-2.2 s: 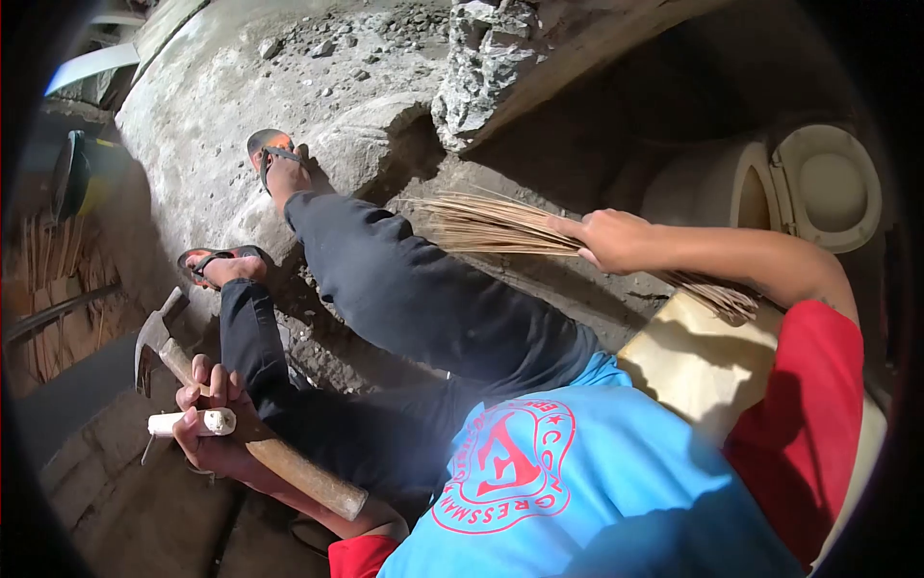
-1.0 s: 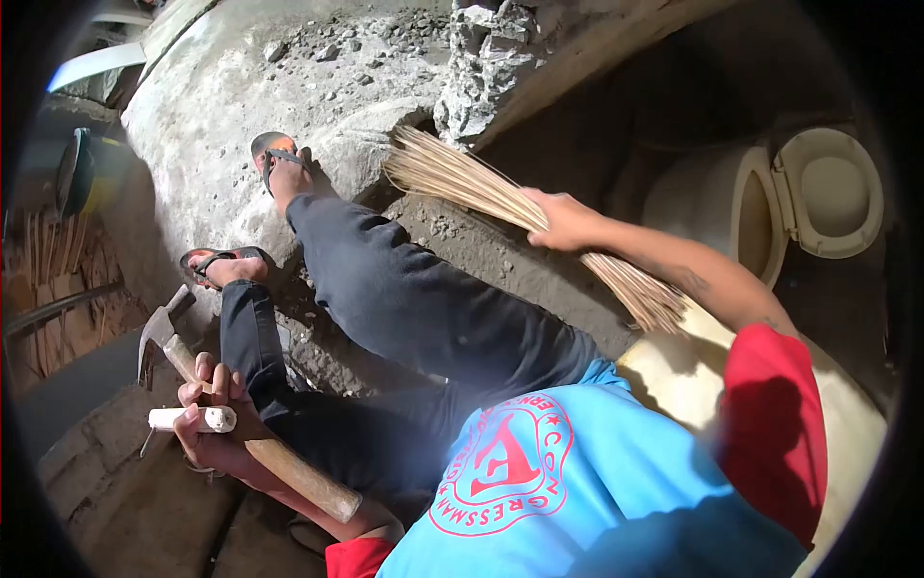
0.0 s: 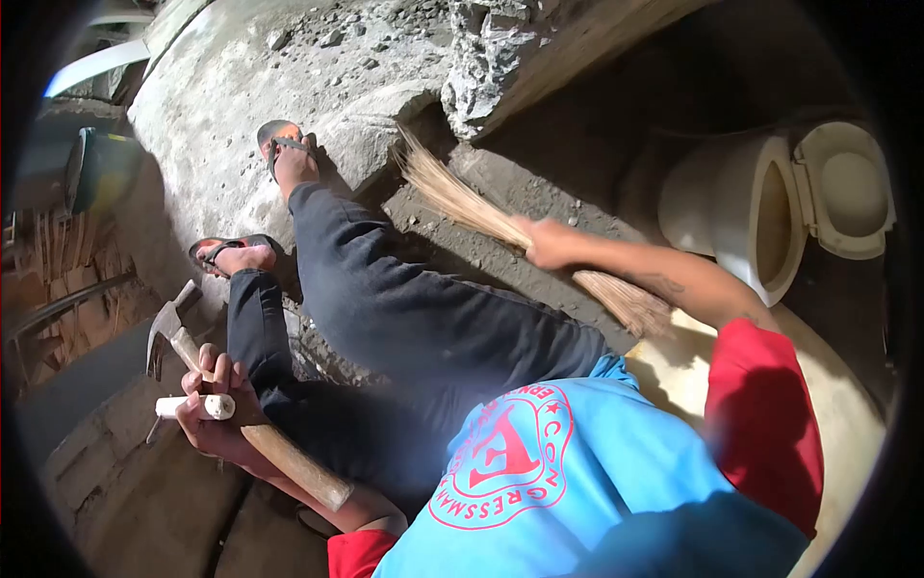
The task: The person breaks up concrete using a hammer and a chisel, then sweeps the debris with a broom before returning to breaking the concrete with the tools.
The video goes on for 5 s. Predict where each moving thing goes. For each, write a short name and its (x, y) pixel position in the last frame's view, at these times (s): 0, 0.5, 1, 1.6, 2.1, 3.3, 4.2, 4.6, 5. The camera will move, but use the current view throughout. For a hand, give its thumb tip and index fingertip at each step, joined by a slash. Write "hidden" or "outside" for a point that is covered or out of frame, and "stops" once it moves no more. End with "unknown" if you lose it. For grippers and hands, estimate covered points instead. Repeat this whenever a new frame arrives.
stick broom: (531, 238) (581, 239) (573, 213) (542, 200) (578, 220) (573, 210) (651, 347) (628, 322) (687, 266)
claw hammer with wooden handle: (231, 405) (235, 405) (233, 409) (233, 408) (236, 411) (240, 409) (235, 407) (235, 401) (250, 425)
chisel with white handle: (189, 407) (191, 405) (190, 410) (188, 415) (191, 415) (197, 409) (199, 403) (197, 402) (198, 432)
left hand: (191, 400)/(197, 381) (191, 393)/(199, 375) (188, 397)/(196, 382) (188, 404)/(192, 382) (187, 402)/(197, 387) (192, 394)/(193, 363) (194, 388)/(197, 359) (189, 386)/(191, 350) (188, 421)/(182, 368)
right hand: (530, 247)/(516, 211) (589, 265)/(574, 220) (590, 231)/(564, 193) (520, 201)/(520, 198) (558, 228)/(557, 214) (575, 217)/(565, 199) (646, 345)/(642, 318) (616, 315)/(609, 294) (681, 246)/(678, 231)

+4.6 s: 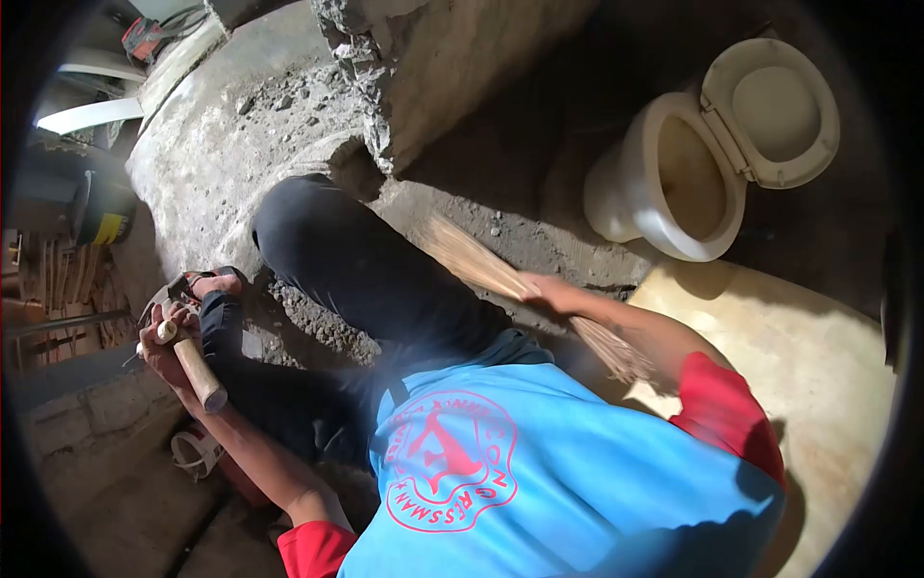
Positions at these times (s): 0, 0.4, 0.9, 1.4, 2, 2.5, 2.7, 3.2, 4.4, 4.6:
stick broom: (541, 296) (584, 228) (555, 127) (604, 147) (576, 251) (550, 190) (578, 247) (576, 233) (515, 65) (515, 65)
claw hammer with wooden handle: (183, 344) (188, 356) (159, 312) (162, 274) (165, 280) (161, 286) (160, 283) (163, 285) (163, 313) (164, 306)
chisel with white handle: (156, 338) (150, 351) (124, 291) (140, 261) (147, 266) (146, 269) (146, 272) stops
left hand: (153, 323)/(159, 300) (144, 335)/(150, 304) (127, 277)/(134, 271) (139, 256)/(145, 249) (143, 254)/(148, 260) (141, 258)/(145, 259) (141, 263)/(144, 262) (142, 264)/(145, 262) (138, 278)/(139, 266) (143, 272)/(141, 262)
right hand: (525, 290)/(516, 274) (569, 208)/(569, 199) (549, 100)/(537, 98) (565, 133)/(570, 137) (562, 244)/(562, 242) (531, 181)/(537, 189) (552, 228)/(556, 236) (559, 220)/(562, 232) (562, 31)/(555, 44) (296, 5)/(275, 79)

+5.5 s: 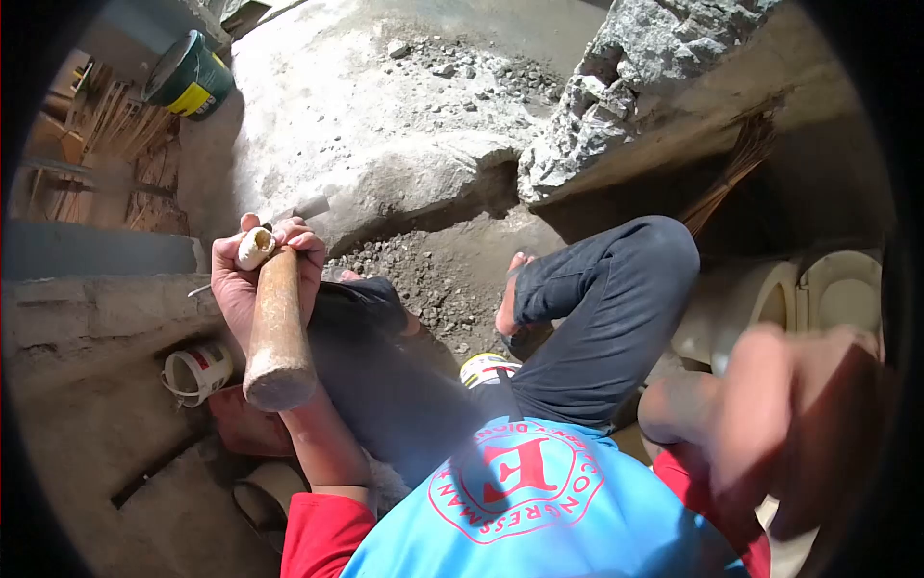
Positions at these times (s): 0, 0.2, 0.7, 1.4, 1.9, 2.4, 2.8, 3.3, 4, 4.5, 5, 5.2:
claw hammer with wooden handle: (277, 296) (288, 288) (318, 276) (409, 177) (553, 76) (621, 49) (572, 106) (561, 236) (513, 225) (514, 210) (511, 228) (518, 217)
chisel with white handle: (254, 249) (261, 246) (275, 243) hidden hidden hidden (486, 209) (502, 217) (505, 221) (504, 219) (505, 217) (511, 217)
left hand: (242, 231)/(244, 216) (249, 232)/(252, 218) (254, 225)/(271, 202) (304, 52)/(326, 56) (224, 40)/(260, 9) outside (486, 204)/(496, 208) (505, 226)/(509, 228) (507, 226)/(513, 230) (516, 224)/(517, 228) (517, 220)/(512, 225) (526, 221)/(519, 225)
right hand: outside/(788, 516) (718, 485)/(769, 383) (368, 390)/(368, 328) (412, 233)/(398, 167) (530, 83)/(542, 95) (598, 45)/(600, 78) (587, 148)/(591, 153) (556, 250)/(568, 271) (521, 230)/(542, 232) (511, 211)/(538, 210) (516, 225)/(539, 216) (520, 218)/(543, 211)

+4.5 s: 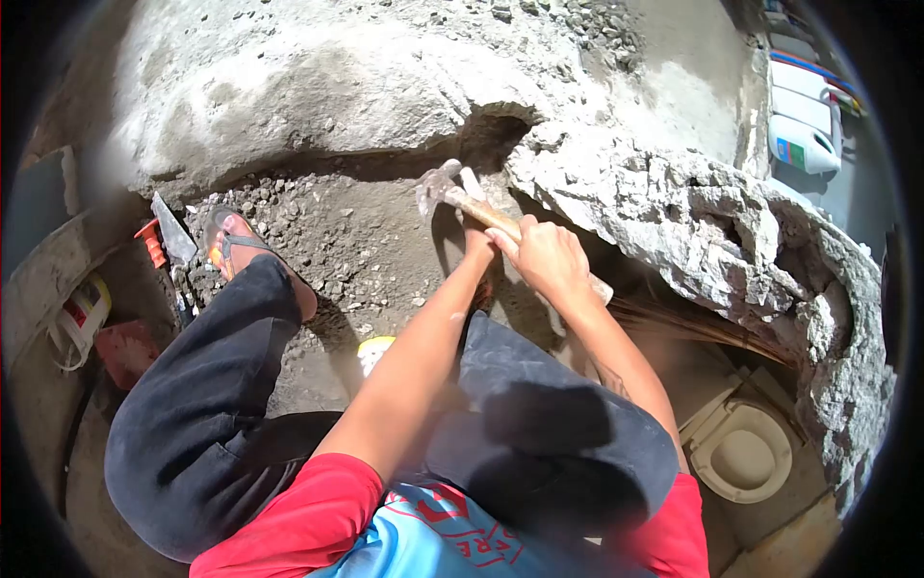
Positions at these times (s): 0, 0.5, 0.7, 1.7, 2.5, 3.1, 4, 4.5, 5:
claw hammer with wooden handle: (498, 225) (483, 252) (499, 239) (485, 240) (488, 229) (478, 234) (502, 218) (492, 233) (491, 212)
chisel with white handle: (472, 185) (475, 185) (483, 182) (477, 183) (479, 182) (478, 183) (471, 173) (478, 171) (479, 162)
left hand: (486, 201)/(483, 203) (490, 197)/(480, 199) (500, 198)/(488, 198) (492, 194)/(484, 196) (496, 197)/(495, 201) (493, 194)/(490, 197) (493, 191)/(490, 194) (490, 186)/(476, 188) (488, 181)/(479, 182)
right hand: (494, 232)/(532, 238) (492, 257)/(530, 252) (502, 246)/(538, 246) (496, 248)/(534, 246) (489, 241)/(528, 244) (484, 247)/(523, 243) (498, 232)/(531, 237) (500, 251)/(531, 251) (498, 234)/(516, 243)

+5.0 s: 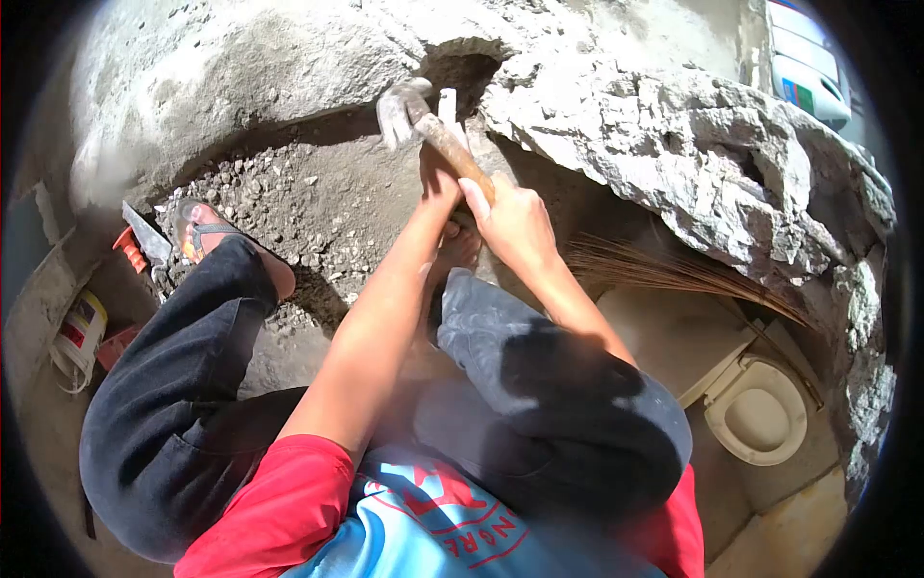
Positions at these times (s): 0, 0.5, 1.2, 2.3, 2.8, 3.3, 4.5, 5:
claw hammer with wooden handle: (459, 159) (466, 148) (461, 152) (507, 271) (474, 198) (461, 204) (471, 199) (470, 201)
chisel with white handle: (448, 107) (442, 100) (446, 109) (436, 119) (446, 132) (453, 142) (463, 140) (462, 141)
left hand: (460, 127)/(451, 129) (457, 135)/(444, 133) (466, 138)/(451, 131) (447, 127)/(435, 113) (472, 163)/(467, 159) (479, 160)/(483, 163) (490, 155)/(496, 158) (486, 154)/(493, 157)
right hand: (468, 183)/(493, 191) (472, 169)/(495, 182) (470, 174)/(500, 181) (497, 287)/(510, 298) (486, 224)/(517, 228) (460, 215)/(503, 201) (471, 210)/(516, 193) (469, 209)/(518, 199)

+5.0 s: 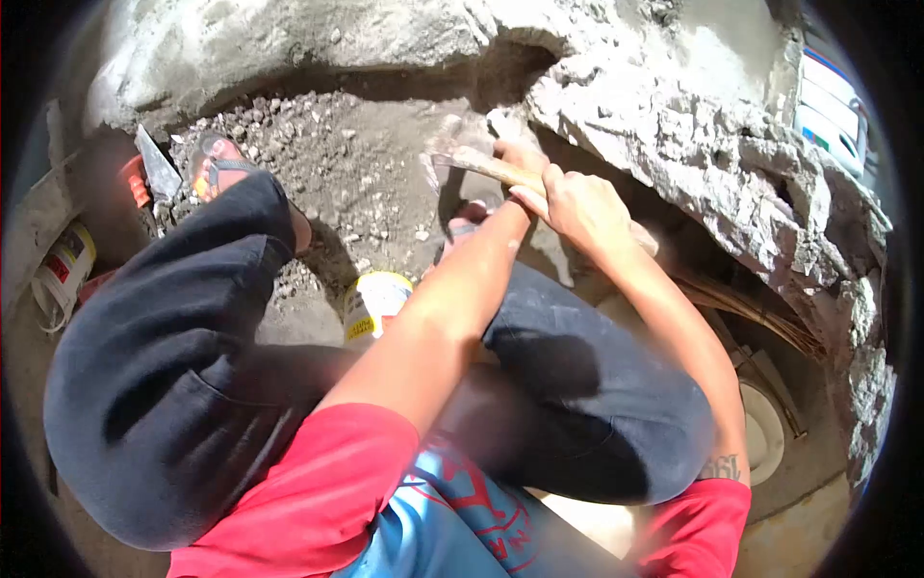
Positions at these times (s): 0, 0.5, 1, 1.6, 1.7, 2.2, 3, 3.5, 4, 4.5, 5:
claw hammer with wooden handle: (520, 179) (524, 181) (529, 168) (526, 173) (510, 176) (470, 186) (587, 261) (605, 271) (608, 281) (605, 298) hidden
chisel with white handle: (502, 126) (503, 124) (503, 124) (504, 123) (504, 124) (496, 120) (508, 85) (500, 111) (498, 110) (480, 151) (430, 151)
left hand: (525, 143)/(529, 147) (518, 144)/(524, 149) (515, 144)/(523, 150) (511, 143)/(523, 148) (509, 143)/(522, 148) (515, 131)/(513, 142) (505, 101)/(483, 90) (501, 109)/(477, 101) (506, 121)/(480, 131) (482, 163)/(461, 178) (457, 157)/(440, 172)
right hand: (519, 186)/(564, 186) (511, 189)/(552, 183) (509, 191)/(546, 177) (506, 176)/(532, 152) (497, 183)/(516, 147) (478, 204)/(512, 176) (596, 302)/(606, 273) (625, 309)/(623, 286) (620, 306)/(623, 298) (605, 366)/(606, 361) (545, 442)/(538, 440)

